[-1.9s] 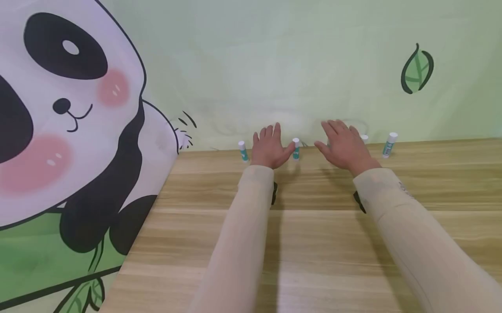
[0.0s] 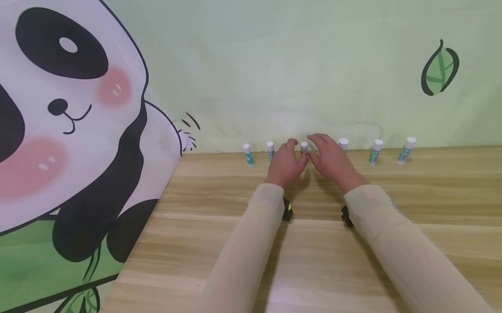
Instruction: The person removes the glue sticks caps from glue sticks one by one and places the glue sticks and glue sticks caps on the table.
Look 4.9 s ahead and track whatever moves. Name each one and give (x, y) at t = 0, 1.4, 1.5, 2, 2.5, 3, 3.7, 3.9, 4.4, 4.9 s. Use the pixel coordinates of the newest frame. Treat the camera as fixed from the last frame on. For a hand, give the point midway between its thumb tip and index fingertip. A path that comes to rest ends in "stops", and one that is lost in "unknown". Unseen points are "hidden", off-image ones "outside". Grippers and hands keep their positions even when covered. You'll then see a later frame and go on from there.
small teal and white glue stick: (304, 150) (304, 150) (304, 150) (305, 150) (305, 153) (305, 156) (310, 155) (312, 153) (315, 150) (321, 155)
small white glue stick cap: (304, 144) (304, 144) (304, 144) (304, 144) (304, 148) (305, 146) (309, 143) (309, 139) (311, 136) (316, 138)
left hand: (294, 148) (298, 146) (299, 145) (300, 148) (299, 150) (300, 150) (306, 149) (307, 147) (310, 145) (314, 148)

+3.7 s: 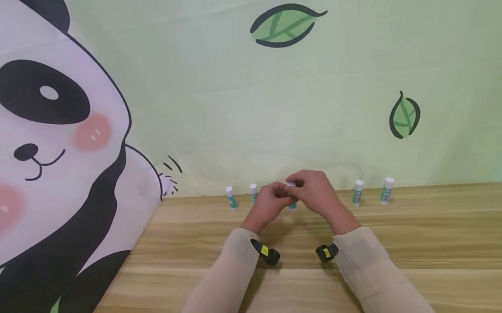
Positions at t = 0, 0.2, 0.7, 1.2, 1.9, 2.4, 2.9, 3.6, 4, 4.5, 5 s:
small teal and white glue stick: (293, 198) (293, 195) (295, 193) (298, 199) (299, 222) (309, 193) (315, 201) (312, 192) (316, 206) (316, 224) (314, 224)
small white glue stick cap: (291, 185) (291, 181) (292, 178) (295, 181) (298, 201) (309, 173) (312, 178) (314, 173) (313, 182) (316, 187) (317, 186)
left hand: (290, 191) (291, 189) (293, 187) (296, 191) (297, 208) (307, 188) (310, 190) (310, 186) (312, 193) (311, 209) (309, 212)
right hand: (280, 183) (281, 181) (282, 179) (284, 182) (292, 198) (302, 178) (305, 180) (302, 176) (305, 182) (310, 188) (310, 187)

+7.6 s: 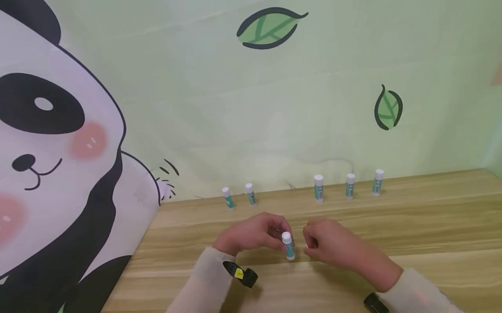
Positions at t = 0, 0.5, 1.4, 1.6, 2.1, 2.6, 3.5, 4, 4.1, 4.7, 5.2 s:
left hand: (284, 238) (287, 243) (288, 244) (288, 244) (288, 244) (287, 244) (287, 224) (290, 215) (290, 214) (294, 205) (299, 201)
right hand: (301, 242) (304, 245) (309, 251) (308, 252) (309, 251) (306, 250) (303, 222) (305, 214) (305, 212) (308, 198) (309, 192)

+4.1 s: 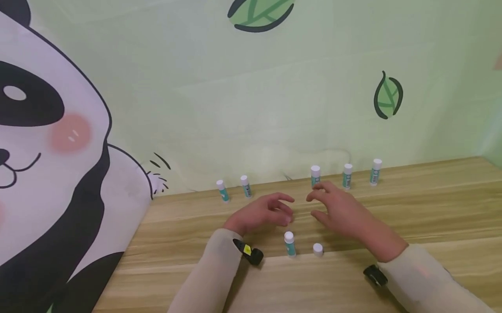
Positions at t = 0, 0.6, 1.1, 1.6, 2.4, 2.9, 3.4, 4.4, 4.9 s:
left hand: (287, 206) (291, 197) (296, 192) (298, 187) (304, 182) (307, 180) (311, 179) (312, 179) (307, 179)
right hand: (302, 204) (305, 190) (306, 184) (307, 180) (307, 175) (306, 173) (306, 170) (305, 169) (296, 171)

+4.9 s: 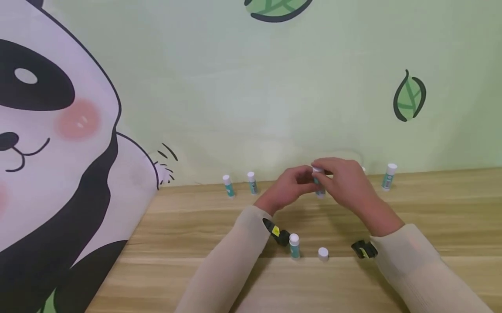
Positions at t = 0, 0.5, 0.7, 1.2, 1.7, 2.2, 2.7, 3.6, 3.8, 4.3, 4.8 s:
larger teal and white glue stick: (319, 183) (314, 184) (310, 186) (309, 194) (310, 203) (309, 209) (309, 226) (315, 193) (315, 193) (311, 214) (307, 231)
larger white glue stick cap: (318, 169) (313, 169) (310, 170) (308, 175) (309, 182) (309, 190) (308, 205) (316, 173) (316, 174) (312, 193) (308, 210)
left hand: (315, 180) (309, 179) (306, 181) (304, 186) (303, 191) (302, 198) (300, 212) (307, 187) (309, 187) (304, 200) (300, 215)
right hand: (304, 171) (299, 168) (297, 170) (294, 175) (293, 181) (294, 185) (295, 198) (299, 173) (299, 173) (294, 188) (297, 204)

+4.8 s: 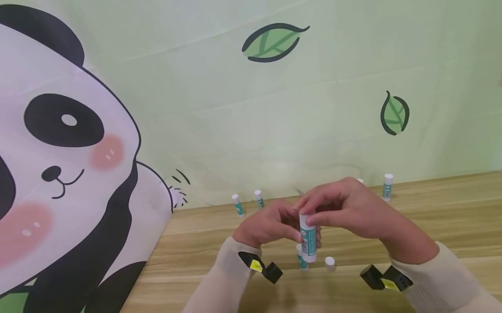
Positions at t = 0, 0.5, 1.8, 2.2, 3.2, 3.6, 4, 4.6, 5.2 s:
larger teal and white glue stick: (308, 238) (313, 211) (316, 217) (316, 219) (318, 215) (315, 224) (313, 238) (297, 221) (298, 228)
larger white glue stick cap: (307, 218) (309, 191) (316, 197) (314, 197) (318, 197) (315, 204) (318, 203) (320, 203) (321, 225)
left hand: (303, 226) (308, 204) (312, 208) (310, 208) (312, 207) (309, 213) (309, 226) (292, 214) (292, 221)
right hand: (298, 215) (300, 192) (305, 198) (306, 198) (303, 195) (304, 201) (310, 201) (307, 199) (312, 223)

